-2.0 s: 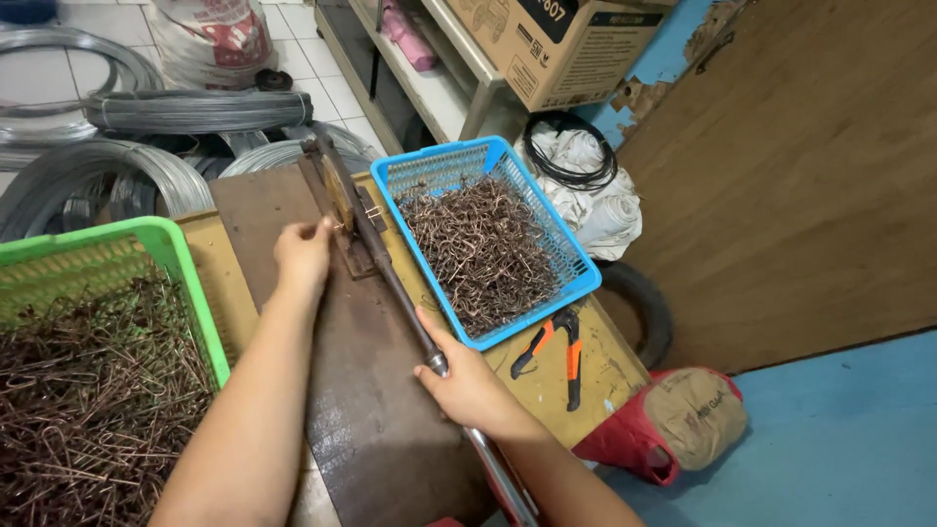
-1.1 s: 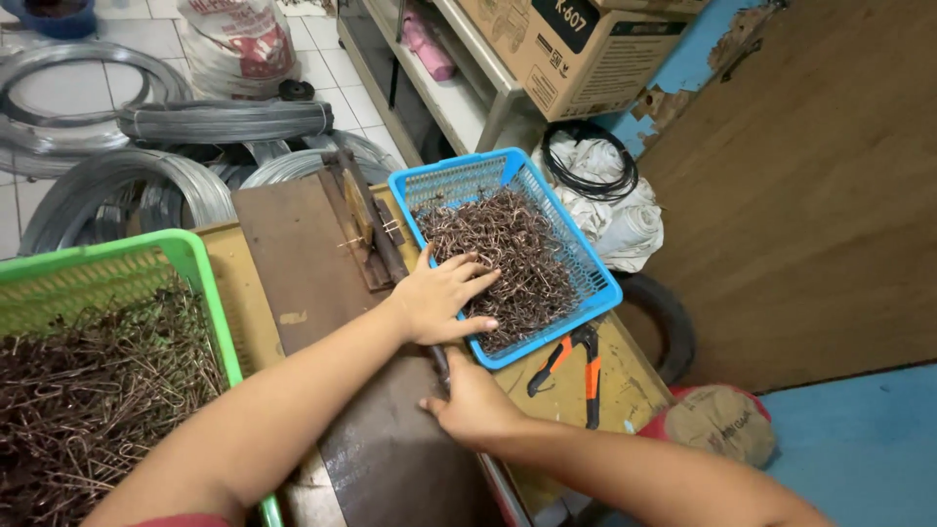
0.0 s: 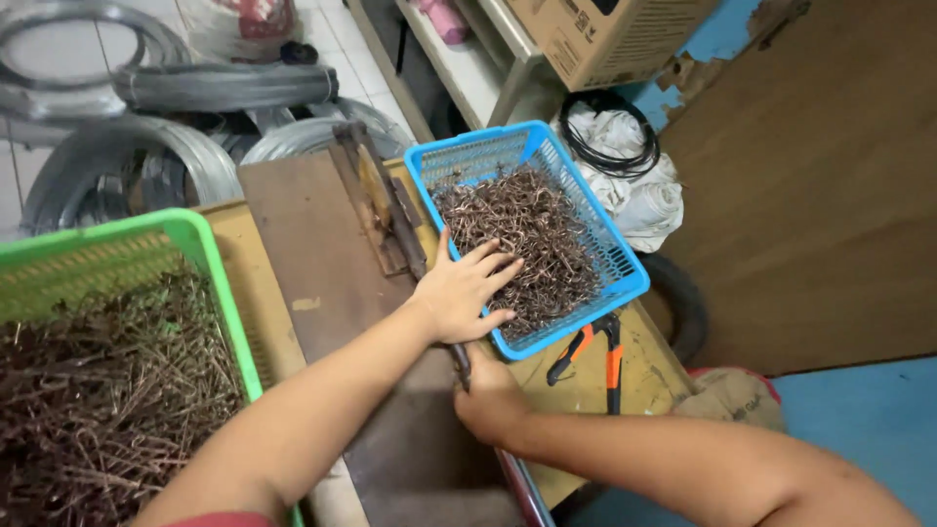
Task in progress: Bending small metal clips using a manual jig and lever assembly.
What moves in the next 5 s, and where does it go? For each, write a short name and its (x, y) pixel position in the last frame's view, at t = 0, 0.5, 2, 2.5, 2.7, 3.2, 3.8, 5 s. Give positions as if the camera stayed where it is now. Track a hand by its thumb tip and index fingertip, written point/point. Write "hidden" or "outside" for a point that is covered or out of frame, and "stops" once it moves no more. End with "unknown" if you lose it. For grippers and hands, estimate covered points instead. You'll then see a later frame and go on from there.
long steel jig lever: (452, 337) (448, 339) (469, 349) (456, 349) (460, 348) stops
small copper wire clip: (389, 220) hidden (364, 259) (381, 185) hidden hidden hidden hidden
left hand: (515, 314)/(522, 261) (479, 270)/(468, 250) (348, 263)/(347, 260) (382, 183)/(378, 177) (354, 184)/(350, 176) (215, 310)/(179, 260) (242, 411)/(229, 366) (179, 368)/(205, 350)
right hand: (461, 379)/(450, 347) (458, 384)/(458, 366) (467, 390)/(477, 311) (456, 394)/(466, 327) (455, 395)/(466, 326) (452, 382)/(453, 322) stops

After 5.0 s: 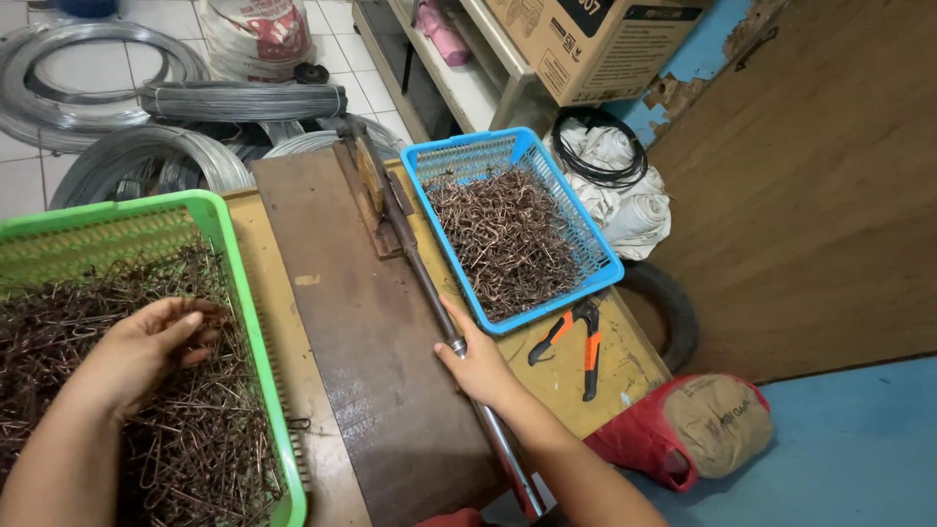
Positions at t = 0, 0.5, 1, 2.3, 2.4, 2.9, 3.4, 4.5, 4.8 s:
long steel jig lever: (445, 322) (445, 322) (445, 322) (462, 298) (462, 300) (450, 307) (448, 313) stops
small copper wire clip: (214, 312) (224, 294) (240, 281) (365, 218) (358, 210) (376, 203) (380, 201) (385, 210) (385, 210)
left hand: (194, 321)/(217, 309) (204, 313)/(217, 299) (224, 320)/(236, 287) (357, 217)/(354, 210) (352, 207)/(348, 199) (367, 205)/(361, 196) (367, 205)/(365, 195) (490, 316)/(510, 263) (494, 325)/(514, 276)
right hand: (438, 344)/(440, 293) (437, 346)/(439, 294) (438, 346)/(439, 295) (450, 327)/(448, 262) (448, 327)/(447, 260) (438, 343)/(438, 278) (436, 338)/(442, 283) (437, 341)/(444, 327) (429, 344)/(443, 315)

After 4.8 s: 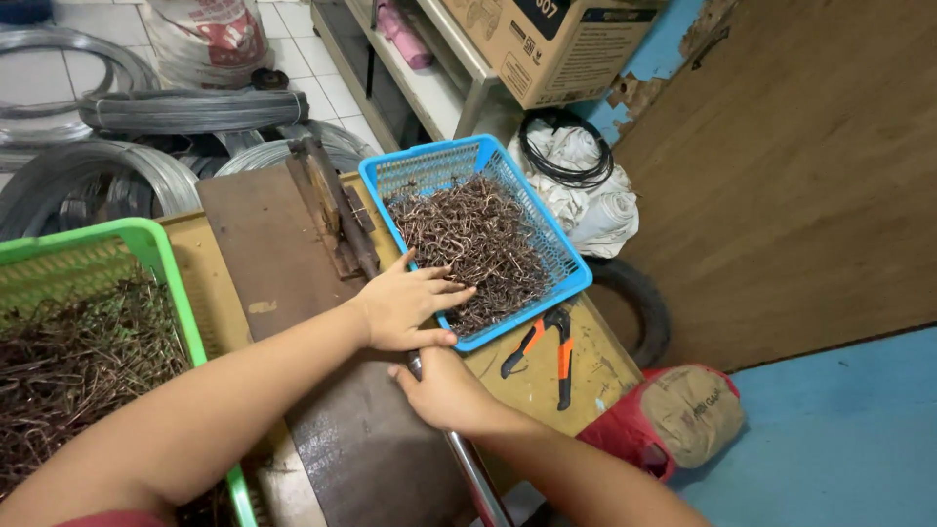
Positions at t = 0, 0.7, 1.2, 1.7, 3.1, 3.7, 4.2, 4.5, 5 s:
long steel jig lever: (407, 338) (402, 337) (394, 329) (403, 333) (396, 340) (414, 308) (411, 340) stops
small copper wire clip: (346, 227) (346, 227) (346, 227) (346, 227) (321, 223) (328, 237) (284, 267) hidden hidden
left hand: (457, 343)/(477, 289) (459, 339)/(465, 304) (455, 334)/(469, 290) (456, 328)/(476, 286) (309, 223)/(307, 220) (313, 237)/(316, 233) (269, 262)/(270, 262) (275, 177)/(279, 170) (203, 223)/(212, 206)
right hand: (391, 367)/(406, 334) (399, 360)/(408, 364) (406, 374)/(412, 382) (395, 355)/(410, 367) (389, 373)/(392, 314) (403, 342)/(402, 273) (407, 378)/(408, 319) (402, 384)/(403, 328) (407, 373)/(406, 316)

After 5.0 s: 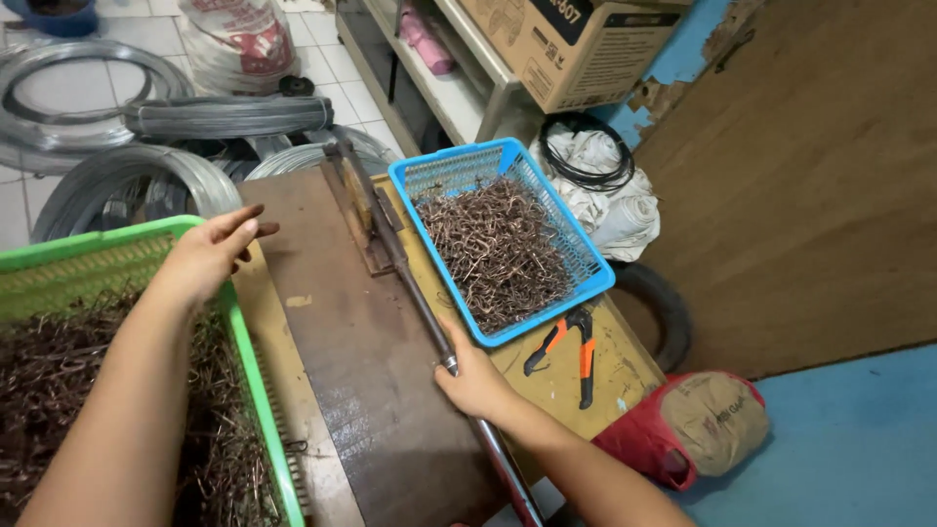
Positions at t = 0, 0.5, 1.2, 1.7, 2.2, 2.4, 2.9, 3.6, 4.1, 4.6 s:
small copper wire clip: hidden hidden hidden hidden hidden hidden hidden (208, 340) (165, 316) (232, 259)
left hand: (254, 222)/(260, 207) (163, 349)/(154, 293) (228, 361)/(199, 344) (210, 344)/(202, 349) (217, 341)/(197, 346) (223, 348)/(202, 333) (218, 347)/(205, 343) (221, 344)/(212, 333) (148, 316)/(146, 303) (228, 264)/(229, 249)

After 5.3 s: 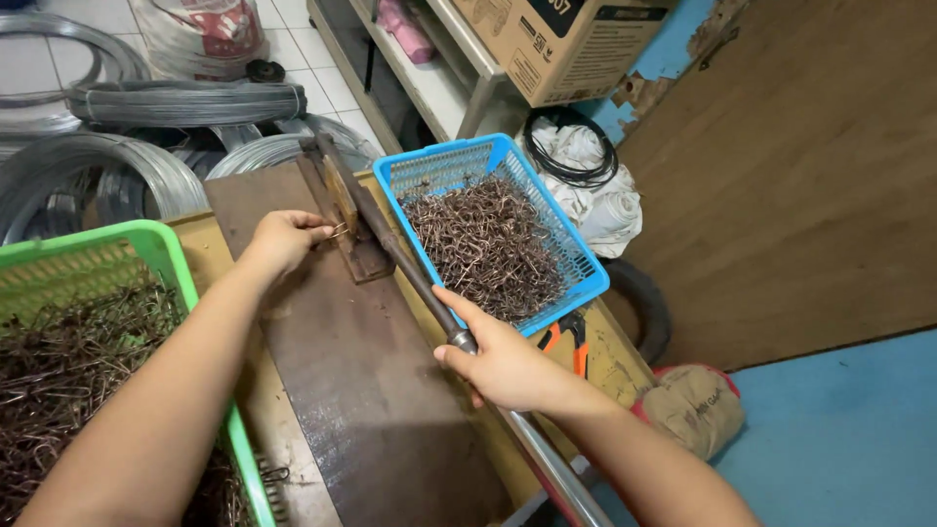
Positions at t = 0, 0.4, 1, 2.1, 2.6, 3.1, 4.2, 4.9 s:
long steel jig lever: (451, 325) (455, 334) (447, 343) (439, 347) (436, 343) stops
small copper wire clip: (338, 230) (347, 223) (357, 226) (365, 224) (376, 217) (376, 217) (376, 217) (358, 224)
left hand: (331, 232)/(328, 224) (339, 224)/(329, 200) (335, 231)/(331, 233) (343, 231)/(345, 226) (393, 223)/(379, 190) (475, 306)/(499, 261) (477, 308)/(496, 265) (342, 222)/(323, 203)
right hand: (445, 357)/(433, 295) (443, 363)/(433, 300) (436, 377)/(433, 316) (426, 374)/(423, 311) (428, 376)/(437, 339) (419, 384)/(443, 381) (433, 371)/(447, 378) (427, 373)/(440, 367)

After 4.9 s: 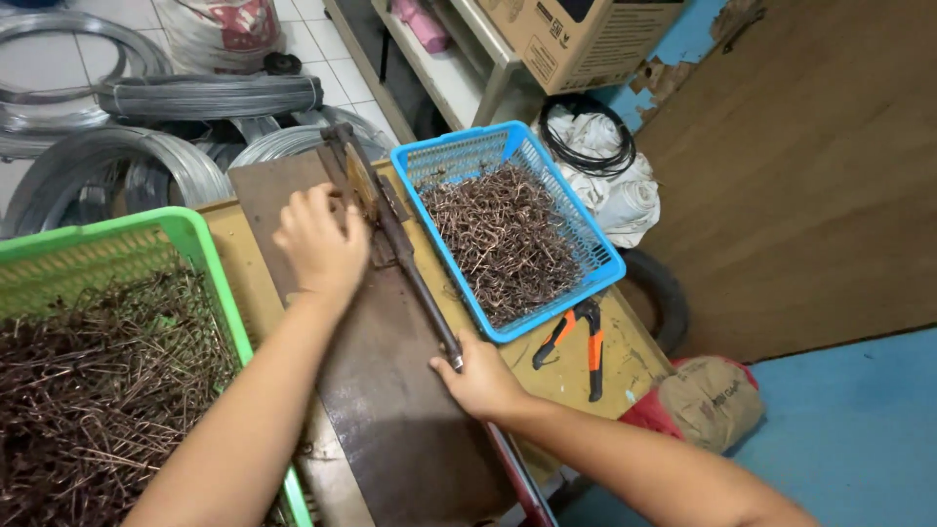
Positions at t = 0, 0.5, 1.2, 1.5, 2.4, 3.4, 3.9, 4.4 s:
small copper wire clip: (366, 212) (357, 216) (355, 215) (356, 220) (308, 263) hidden hidden hidden
left hand: (351, 210)/(333, 191) (348, 216)/(340, 211) (350, 217)/(345, 211) (349, 219)/(347, 214) (281, 257)/(287, 255) (205, 349)/(174, 285) (232, 385)/(216, 342) (235, 388)/(227, 366)
right hand: (436, 360)/(449, 355) (432, 367)/(445, 330) (436, 364)/(450, 334) (438, 360)/(450, 325) (445, 358)/(454, 330) (437, 362)/(440, 305) stops

